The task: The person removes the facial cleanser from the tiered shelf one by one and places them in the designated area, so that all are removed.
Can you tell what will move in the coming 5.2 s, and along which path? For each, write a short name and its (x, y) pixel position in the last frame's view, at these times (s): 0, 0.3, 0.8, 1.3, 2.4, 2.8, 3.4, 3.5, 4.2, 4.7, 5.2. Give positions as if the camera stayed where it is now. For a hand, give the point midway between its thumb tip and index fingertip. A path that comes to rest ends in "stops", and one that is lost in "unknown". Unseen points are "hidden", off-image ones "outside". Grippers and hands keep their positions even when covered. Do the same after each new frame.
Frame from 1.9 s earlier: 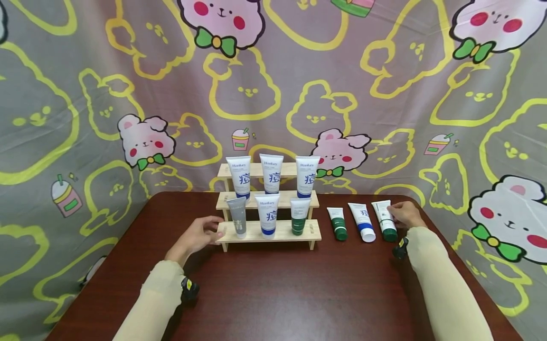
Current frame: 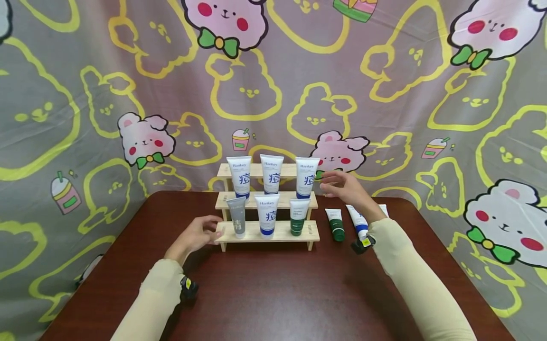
white and blue cleanser tube: (306, 178) (306, 178) (306, 178) (317, 172) (366, 176) (384, 184) (402, 199) (404, 202) (410, 216) (409, 220) (407, 221)
right hand: (321, 182) (312, 183) (307, 183) (318, 175) (369, 176) (388, 184) (406, 199) (409, 201) (416, 217) stops

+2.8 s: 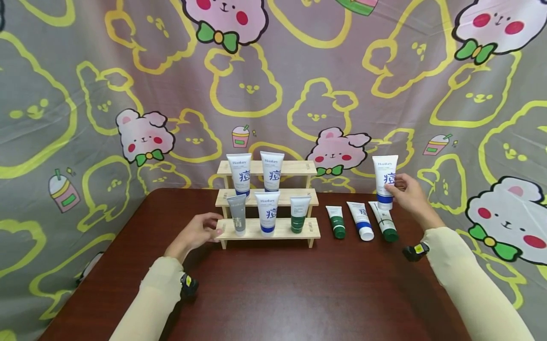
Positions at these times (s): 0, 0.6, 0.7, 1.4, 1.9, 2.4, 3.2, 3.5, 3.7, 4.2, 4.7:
white and blue cleanser tube: (385, 182) (403, 197) (406, 199) (411, 214) (410, 218) (408, 219) (408, 222) stops
right hand: (389, 181) (408, 196) (410, 199) (417, 214) (417, 217) (413, 214) (414, 216) (415, 216) (415, 217) (416, 211) (383, 183)

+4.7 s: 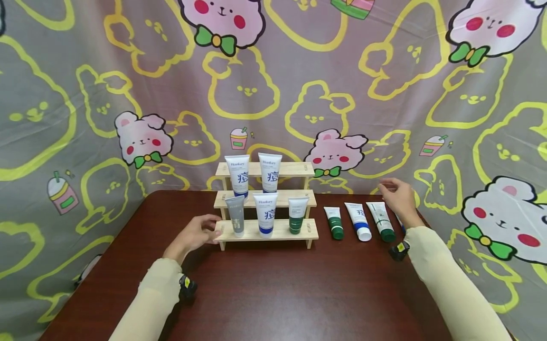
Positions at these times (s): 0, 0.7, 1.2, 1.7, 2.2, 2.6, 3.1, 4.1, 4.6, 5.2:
white and blue cleanser tube: (270, 173) (270, 173) (270, 173) (270, 173) (269, 173) (269, 174) (275, 169) (323, 158) (336, 171) (347, 183)
right hand: (381, 183) (315, 170) (287, 174) (275, 176) (273, 174) (271, 177) (275, 169) (323, 155) (337, 167) (348, 180)

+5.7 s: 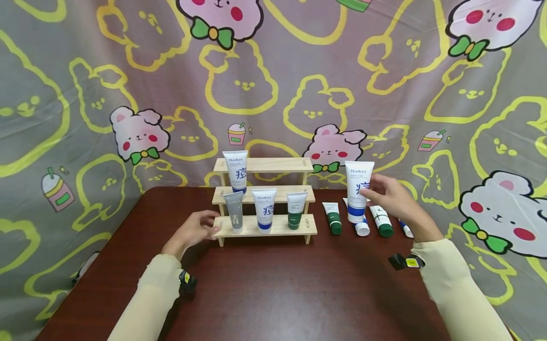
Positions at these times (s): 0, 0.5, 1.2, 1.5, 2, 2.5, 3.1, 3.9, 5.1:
white and blue cleanser tube: (358, 191) (371, 202) (390, 218) (401, 227) (411, 244) (422, 256) (417, 264) (430, 266) (432, 268)
right hand: (360, 187) (372, 200) (394, 212) (403, 220) (414, 235) (424, 247) (418, 253) (431, 255) (431, 255)

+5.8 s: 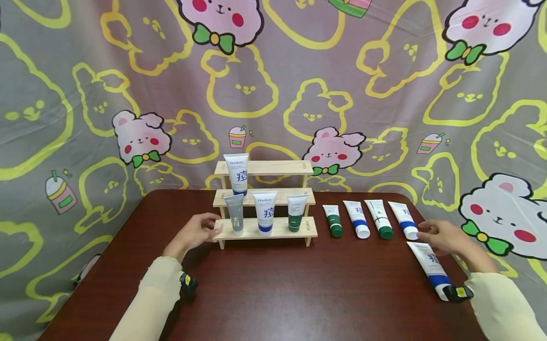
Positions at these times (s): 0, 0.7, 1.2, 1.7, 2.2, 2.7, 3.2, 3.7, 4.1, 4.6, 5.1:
white and blue cleanser tube: (238, 174) (238, 174) (238, 174) (238, 174) (238, 174) (237, 174) (237, 174) (240, 166) (252, 151) (268, 145) (285, 148)
right hand: (419, 232) (344, 185) (304, 170) (269, 166) (251, 168) (240, 172) (239, 178) (240, 169) (250, 152) (266, 143) (283, 148)

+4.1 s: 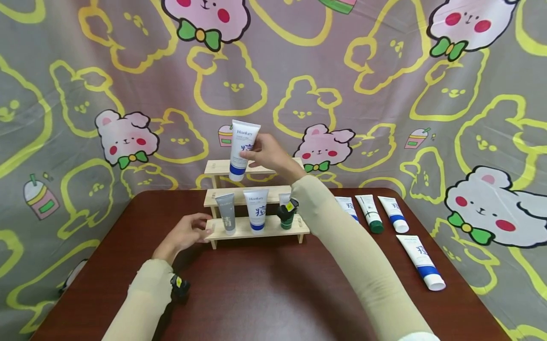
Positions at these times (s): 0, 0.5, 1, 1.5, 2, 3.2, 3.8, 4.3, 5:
white and blue cleanser tube: (242, 150) (258, 143) (274, 146) (292, 157) (302, 178) (325, 202) (343, 213) (358, 221) (375, 234)
right hand: (240, 151) (256, 141) (273, 146) (290, 156) (303, 173) (326, 198) (344, 208) (359, 214) (377, 225)

